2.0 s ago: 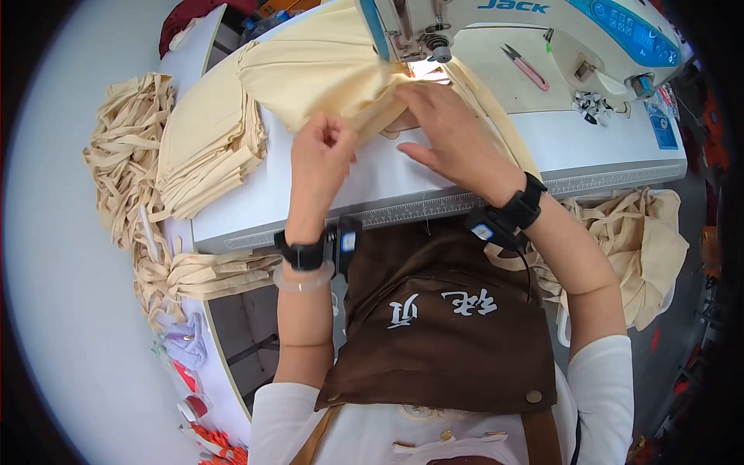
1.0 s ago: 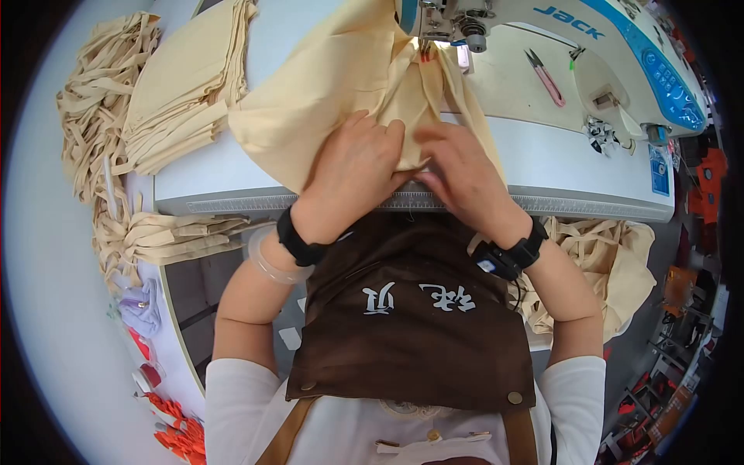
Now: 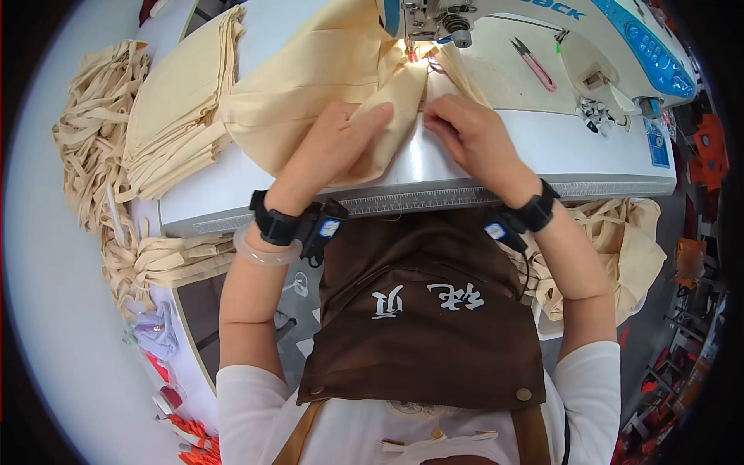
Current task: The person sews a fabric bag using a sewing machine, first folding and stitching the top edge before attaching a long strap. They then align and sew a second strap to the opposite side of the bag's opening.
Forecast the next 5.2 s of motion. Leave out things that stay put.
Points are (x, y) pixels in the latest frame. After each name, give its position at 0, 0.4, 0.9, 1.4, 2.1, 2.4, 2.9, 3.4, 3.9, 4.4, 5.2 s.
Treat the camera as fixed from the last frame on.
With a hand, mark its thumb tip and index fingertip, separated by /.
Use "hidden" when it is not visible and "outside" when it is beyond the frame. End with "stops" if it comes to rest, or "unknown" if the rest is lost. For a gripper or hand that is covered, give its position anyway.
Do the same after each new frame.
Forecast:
cream fabric tote bag with straps: (325, 87) (331, 108) (325, 107) (329, 106) (331, 116) (333, 113) (335, 108) (329, 88) (326, 59) (311, 50) (324, 82)
left hand: (393, 116)/(382, 137) (418, 156)/(397, 166) (405, 135)/(398, 142) (426, 140)/(419, 147) (439, 160)/(430, 157) (433, 170)/(429, 147) (413, 182)/(433, 152) (408, 157)/(426, 129) (400, 112)/(415, 96) (357, 71)/(360, 67) (385, 148)/(392, 137)
right hand: (430, 128)/(429, 118) (459, 127)/(454, 107) (437, 97)/(438, 89) (508, 146)/(516, 140) (455, 150)/(431, 122) (456, 155)/(436, 129) (455, 160)/(442, 143) (453, 142)/(436, 120) (445, 109)/(429, 91) (444, 103)/(430, 79) (432, 159)/(425, 147)

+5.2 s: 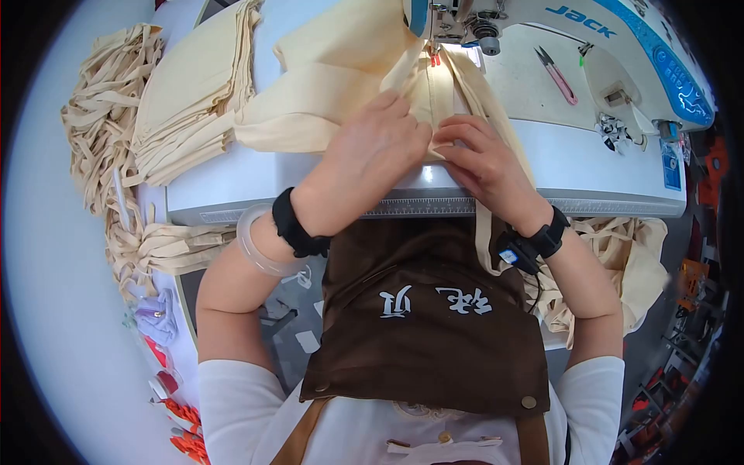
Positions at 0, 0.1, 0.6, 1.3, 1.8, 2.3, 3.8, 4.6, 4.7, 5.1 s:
cream fabric tote bag with straps: (343, 79) (346, 88) (352, 100) (353, 93) (356, 101) (354, 104) (350, 98) (347, 85) (347, 77) (346, 60)
left hand: (402, 151)/(410, 141) (406, 163)/(414, 157) (429, 168)/(435, 157) (416, 156)/(419, 152) (426, 164)/(429, 154) (425, 156)/(430, 143) (419, 153)/(443, 114) (426, 133)/(435, 107) (427, 127)/(436, 103) (429, 100)/(428, 95)
right hand: (449, 165)/(443, 153) (456, 161)/(445, 145) (473, 156)/(454, 122) (465, 164)/(455, 141) (469, 169)/(454, 144) (474, 169)/(462, 146) (468, 165)/(448, 138) (469, 148)/(452, 126) (468, 142)/(451, 119) (462, 116)/(450, 93)

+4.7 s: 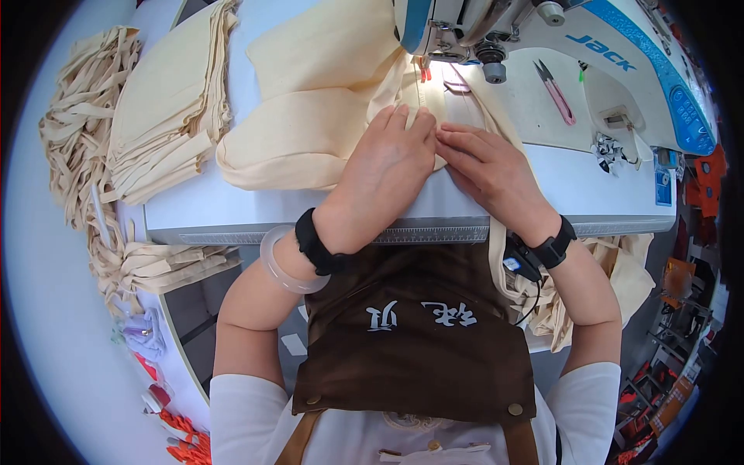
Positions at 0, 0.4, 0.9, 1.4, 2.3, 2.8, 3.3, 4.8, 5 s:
cream fabric tote bag with straps: (328, 95) (327, 75) (323, 63) (336, 105) (332, 94) (344, 85) (340, 99) stops
left hand: (415, 152)/(426, 125) (418, 122)/(417, 114) (385, 111)/(385, 107) (422, 161)/(428, 154) (377, 153)/(378, 145) (398, 175)/(419, 154) (412, 177)/(427, 158) (277, 98)/(274, 97) (282, 109)/(268, 102)
right hand: (458, 168)/(442, 145) (454, 139)/(442, 115) (452, 127)/(441, 102) (449, 168)/(443, 154) (457, 173)/(456, 137) (521, 46)/(518, 45) (496, 63)/(502, 52) (446, 188)/(445, 183) (446, 195)/(446, 187)

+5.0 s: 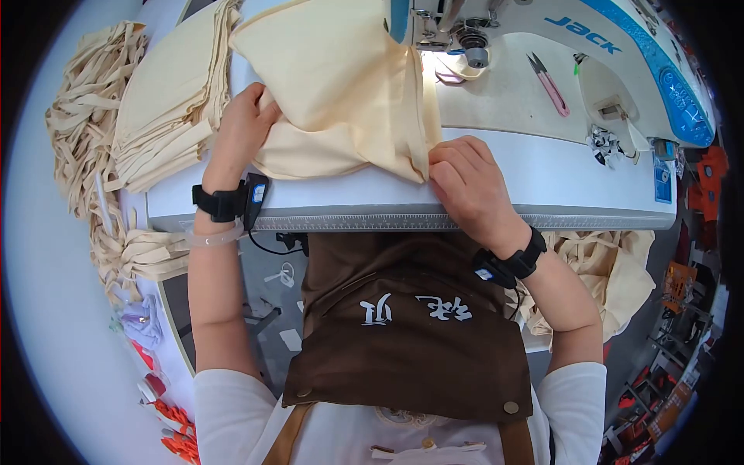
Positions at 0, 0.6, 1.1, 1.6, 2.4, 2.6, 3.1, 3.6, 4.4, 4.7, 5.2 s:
cream fabric tote bag with straps: (339, 91) (349, 93) (332, 98) (334, 101) (330, 79) (327, 70) (324, 55) (323, 48) (323, 32) (317, 27) (220, 12)
left hand: (280, 100)/(268, 94) (305, 142)/(294, 114) (403, 191)/(424, 150) (395, 187)/(424, 154) (395, 159)/(420, 128) (401, 141)/(415, 116) (399, 109)/(414, 82) (395, 95)/(411, 69) (392, 89)/(410, 71) (377, 75)/(397, 60) (167, 58)/(186, 20)
right hand: (436, 181)/(435, 173) (435, 192)/(430, 183) (444, 192)/(432, 175) (443, 184)/(436, 169) (444, 164)/(435, 147) (443, 146)/(434, 131) (438, 120)/(431, 100) (434, 112)/(430, 88) (475, 106)/(474, 84) (483, 71)/(483, 47) (490, 136)/(490, 102)

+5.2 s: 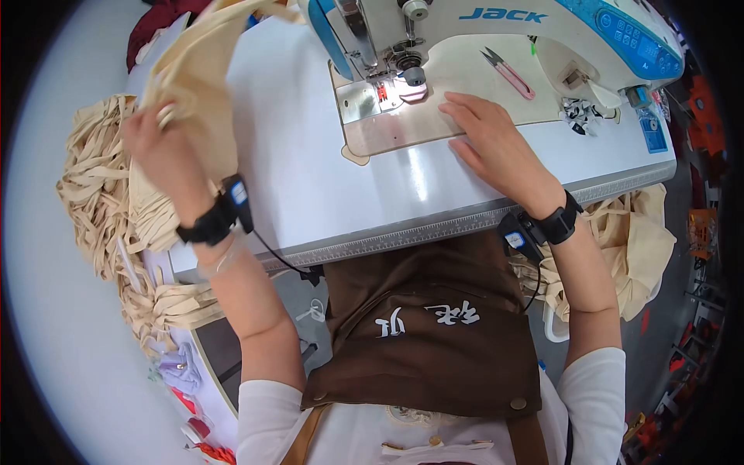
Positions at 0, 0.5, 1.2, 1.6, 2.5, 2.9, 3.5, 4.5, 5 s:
cream fabric tote bag with straps: (198, 87) (244, 358) (367, 322) (368, 317) (357, 317) (368, 323) (368, 321) (366, 334) (367, 340)
left hand: (163, 134)/(171, 99) (181, 397)/(186, 395) (384, 288)/(373, 261) (377, 281)/(367, 253) (367, 294)/(348, 291) (391, 288)/(395, 274) (389, 294)/(399, 276) (388, 320)/(401, 299) (373, 332)/(366, 309)
right hand: (458, 141)/(448, 109) (416, 205)/(405, 193) (391, 289)/(375, 257) (401, 266)/(396, 249) (571, 223)/(579, 230) (411, 294)/(411, 289) (410, 284)/(413, 271) (561, 229)/(564, 212) (403, 337)/(403, 322)

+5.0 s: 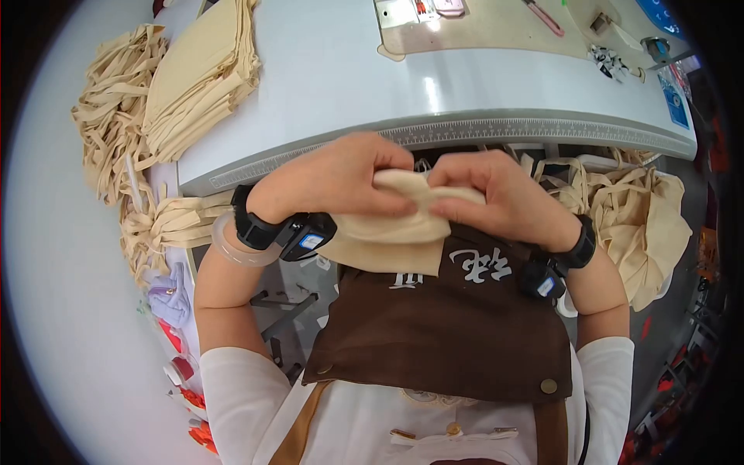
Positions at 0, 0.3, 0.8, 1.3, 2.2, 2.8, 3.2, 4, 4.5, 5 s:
cream fabric tote bag with straps: (389, 227) (370, 215) (305, 100) (315, 86) (325, 89) (329, 87) (330, 83) (333, 86) (334, 75) (332, 69)
left hand: (397, 221)/(391, 197) (327, 199)/(381, 227) (294, 33)/(296, 5) (401, 122)/(412, 84) (411, 107)/(411, 94) (416, 79)/(418, 55) (419, 80)/(423, 54) (427, 76)/(418, 26) (425, 55)/(417, 18) (424, 44)/(417, 7)
right hand: (437, 215)/(436, 202) (431, 230)/(429, 215) (384, 62)/(396, 68) (421, 53)/(439, 69) (416, 33)/(422, 25) (463, 78)/(466, 64) (465, 66)/(460, 56) (439, 54)/(451, 48) (438, 37)/(453, 21) (441, 16)/(449, 15)

